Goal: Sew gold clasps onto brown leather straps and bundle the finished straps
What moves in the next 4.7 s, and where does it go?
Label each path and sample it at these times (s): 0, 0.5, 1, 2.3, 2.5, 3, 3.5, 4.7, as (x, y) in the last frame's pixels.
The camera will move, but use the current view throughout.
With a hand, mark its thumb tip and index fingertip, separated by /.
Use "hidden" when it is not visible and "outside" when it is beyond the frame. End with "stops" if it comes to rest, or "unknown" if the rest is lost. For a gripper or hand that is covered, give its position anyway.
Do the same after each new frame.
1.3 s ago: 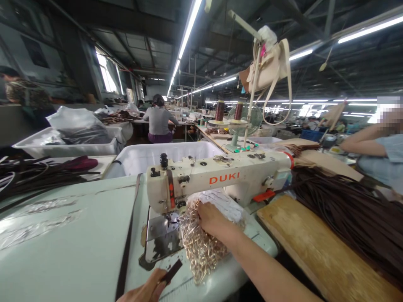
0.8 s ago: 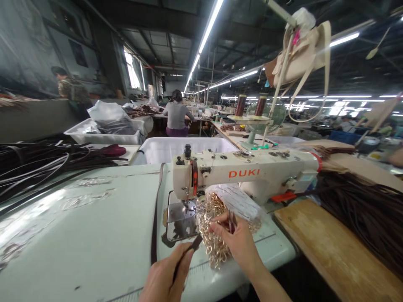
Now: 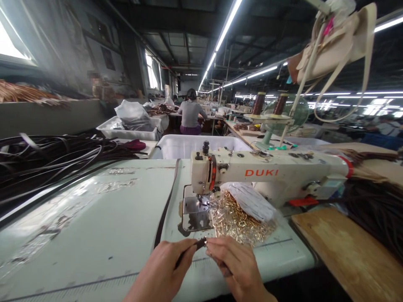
brown leather strap: (160, 228) (160, 231) (158, 233) (155, 221) (160, 191) (180, 178) (186, 184) (197, 200)
gold clasp: (206, 242) (205, 255) (210, 259) (209, 257) (204, 239) (203, 234) (202, 229) (200, 211)
dark metal thread snips: (229, 259) (220, 269) (232, 254) (222, 255) hidden hidden hidden hidden
left hand: (196, 245)/(198, 259) (194, 251)/(195, 261) (193, 266)/(199, 249) (197, 250)/(199, 259) (194, 228)/(195, 233) (196, 216)/(198, 212) (196, 216)/(201, 216) (196, 204)/(200, 203)
right hand: (216, 258)/(205, 251) (212, 263)/(203, 257) (213, 261)/(219, 262) (201, 256)/(204, 265) (204, 231)/(206, 237) (203, 222)/(199, 223) (204, 220)/(203, 222) (209, 201)/(209, 204)

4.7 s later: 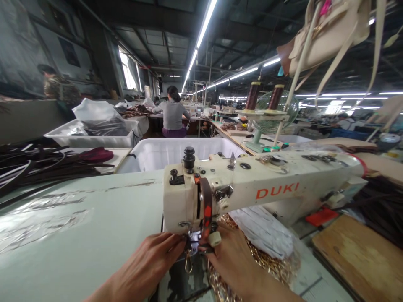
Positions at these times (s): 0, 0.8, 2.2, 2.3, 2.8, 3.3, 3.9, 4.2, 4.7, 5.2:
brown leather strap: (181, 243) (180, 244) (155, 201) (156, 201) (156, 201) (149, 208) (165, 202) (148, 214) (151, 207) (153, 206)
gold clasp: (188, 263) (183, 262) hidden hidden hidden hidden (192, 246) (197, 242) hidden hidden
dark metal thread snips: hidden hidden (180, 260) (188, 258) hidden hidden hidden hidden hidden hidden
left hand: (181, 253)/(187, 246) (180, 238)/(185, 234) (174, 240)/(184, 240) (174, 241)/(184, 240) (172, 240)/(188, 235) (176, 246)/(181, 242) (174, 241)/(188, 233) unknown
right hand: (202, 241)/(202, 245) (206, 241)/(195, 235) (193, 266)/(183, 252) (200, 260)/(189, 251) (189, 266)/(178, 257) (201, 260)/(199, 258) (204, 253)/(196, 258) (203, 244)/(192, 236) (201, 239)/(198, 239) (202, 237)/(194, 238)

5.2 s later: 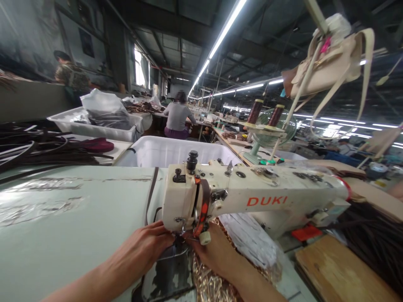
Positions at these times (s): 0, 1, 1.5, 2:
brown leather strap: (149, 201) (152, 205) (108, 240) (137, 234)
right hand: (192, 237)/(184, 237) (190, 242)/(188, 237) (182, 247)/(184, 235) (179, 256)/(178, 243)

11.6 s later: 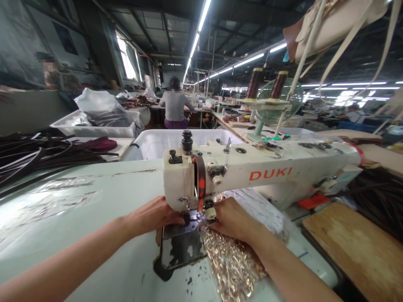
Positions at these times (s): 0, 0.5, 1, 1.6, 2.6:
brown leather strap: (186, 218) (188, 218) (162, 191) (146, 198) (142, 201)
left hand: (183, 220)/(189, 213) (182, 219)/(185, 217) (168, 221)/(184, 215) (160, 230)/(183, 215) (169, 272)/(185, 230)
right hand: (205, 224)/(210, 222) (204, 224)/(209, 222) (200, 227)/(210, 221) (197, 227)/(211, 222) (197, 229)/(207, 220)

